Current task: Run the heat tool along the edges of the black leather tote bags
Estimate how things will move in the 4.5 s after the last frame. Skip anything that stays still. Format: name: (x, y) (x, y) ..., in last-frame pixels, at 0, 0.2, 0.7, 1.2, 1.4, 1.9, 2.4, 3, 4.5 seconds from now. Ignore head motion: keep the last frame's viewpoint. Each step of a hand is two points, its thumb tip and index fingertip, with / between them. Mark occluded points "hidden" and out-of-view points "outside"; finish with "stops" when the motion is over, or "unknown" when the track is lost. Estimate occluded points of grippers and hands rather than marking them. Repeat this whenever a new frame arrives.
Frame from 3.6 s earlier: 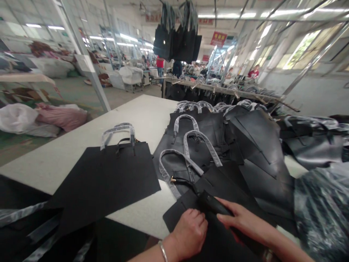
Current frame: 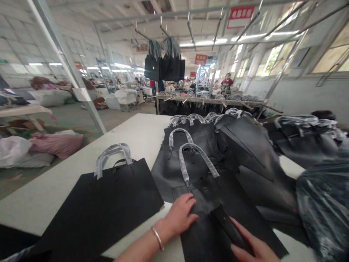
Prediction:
black handheld heat tool: (232, 231) (229, 227) (209, 222) (194, 225) (194, 226) (216, 211) (247, 223) (247, 219) (259, 231)
black leather tote panel with wrapped handle: (224, 215) (225, 223) (223, 240) (220, 236) (220, 239) (212, 246) (208, 236) (206, 239) (208, 246)
left hand: (193, 212)/(195, 200) (213, 248)/(209, 222) outside/(221, 244) outside/(220, 242) outside/(221, 239) outside/(211, 244) (203, 200)/(200, 186) (210, 196)/(208, 190) (219, 209)/(215, 202)
right hand: (231, 238)/(227, 215) (225, 230)/(222, 211) (201, 218)/(197, 206) (188, 223)/(183, 208) (187, 226)/(181, 211) (206, 211)/(203, 190) (236, 215)/(233, 201) (236, 210)/(235, 196) (243, 214)/(240, 204)

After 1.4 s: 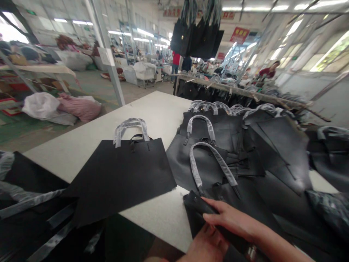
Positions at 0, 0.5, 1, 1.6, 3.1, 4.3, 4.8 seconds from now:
black handheld heat tool: (212, 217) (241, 211) (270, 231) (270, 227) (281, 242) outside outside
black leather tote panel with wrapped handle: (229, 233) (225, 239) (219, 227) (216, 229) (218, 235) (213, 237) (240, 244)
left hand: outside/(232, 234) (210, 249)/(221, 235) (217, 193)/(216, 179) (225, 191)/(224, 185) (233, 206)/(230, 198) (219, 178)/(212, 174) (235, 168)/(226, 166)
right hand: (206, 215)/(197, 199) (230, 209)/(225, 186) (260, 221)/(254, 204) (261, 216)/(258, 200) (266, 221)/(260, 208) outside outside

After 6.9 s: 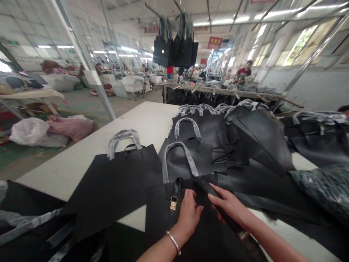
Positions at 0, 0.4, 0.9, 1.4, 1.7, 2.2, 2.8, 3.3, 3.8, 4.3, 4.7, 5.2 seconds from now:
black handheld heat tool: hidden (212, 203) (205, 206) (198, 202) (210, 187) (220, 190) (227, 186) (238, 197) (228, 201) (203, 214) (209, 212) (209, 210)
black leather tote panel with wrapped handle: (191, 229) (188, 231) (184, 230) (185, 227) (186, 225) (186, 220) (187, 222) (190, 223) (190, 229) (186, 232) stops
left hand: (199, 209)/(198, 200) (181, 207)/(178, 196) (171, 197)/(176, 189) (170, 194)/(173, 182) (170, 195)/(173, 182) (171, 196)/(175, 182) (171, 195)/(175, 183) (174, 191)/(175, 191) (174, 202)/(181, 204) (178, 206)/(183, 213) (184, 211)/(181, 203) (190, 214)/(187, 203)

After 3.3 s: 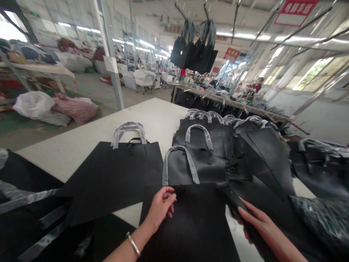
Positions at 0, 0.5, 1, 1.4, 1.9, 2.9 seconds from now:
black handheld heat tool: (240, 212) (230, 214) (205, 222) (210, 222) (210, 219) (211, 214)
black leather tote panel with wrapped handle: (188, 229) (188, 235) (183, 238) stops
left hand: (175, 193)/(175, 193) (174, 204)/(180, 207) (178, 209)/(182, 217) (184, 216)/(180, 206) (189, 220)/(187, 208) (182, 205)/(177, 190)
right hand: (236, 206)/(236, 196) (234, 219)/(230, 205) (206, 227)/(198, 210) (210, 226)/(205, 208) unknown

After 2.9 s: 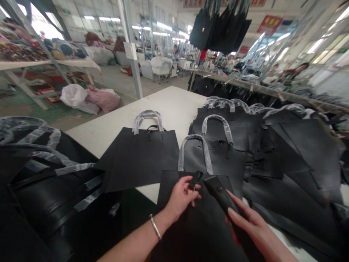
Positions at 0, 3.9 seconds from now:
black handheld heat tool: (228, 205) (223, 191)
black leather tote panel with wrapped handle: (197, 220) (173, 201)
left hand: (197, 191)/(193, 177) (173, 161)/(172, 155)
right hand: (226, 207)/(223, 193) (225, 198)/(225, 182)

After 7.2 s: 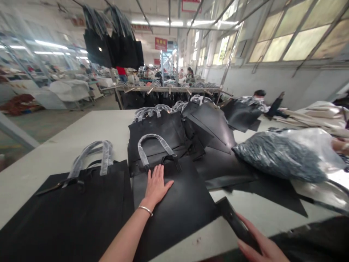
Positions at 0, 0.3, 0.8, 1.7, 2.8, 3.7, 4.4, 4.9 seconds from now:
black handheld heat tool: (237, 226) (242, 222) (218, 205) (235, 202) (209, 201) (182, 213) (165, 213) (162, 215)
black leather tote panel with wrapped handle: (172, 207) (185, 235) (189, 247) hidden (188, 242) (180, 239) (182, 228) hidden
left hand: (171, 180)/(164, 166) (182, 205)/(175, 185) (195, 223)/(188, 200) unknown
right hand: (241, 235)/(238, 214) (239, 230)/(236, 209) (210, 207)/(205, 197) (224, 197)/(221, 194) (201, 201)/(198, 188) (174, 216)/(173, 209) (150, 215)/(153, 214) (147, 215)/(154, 216)

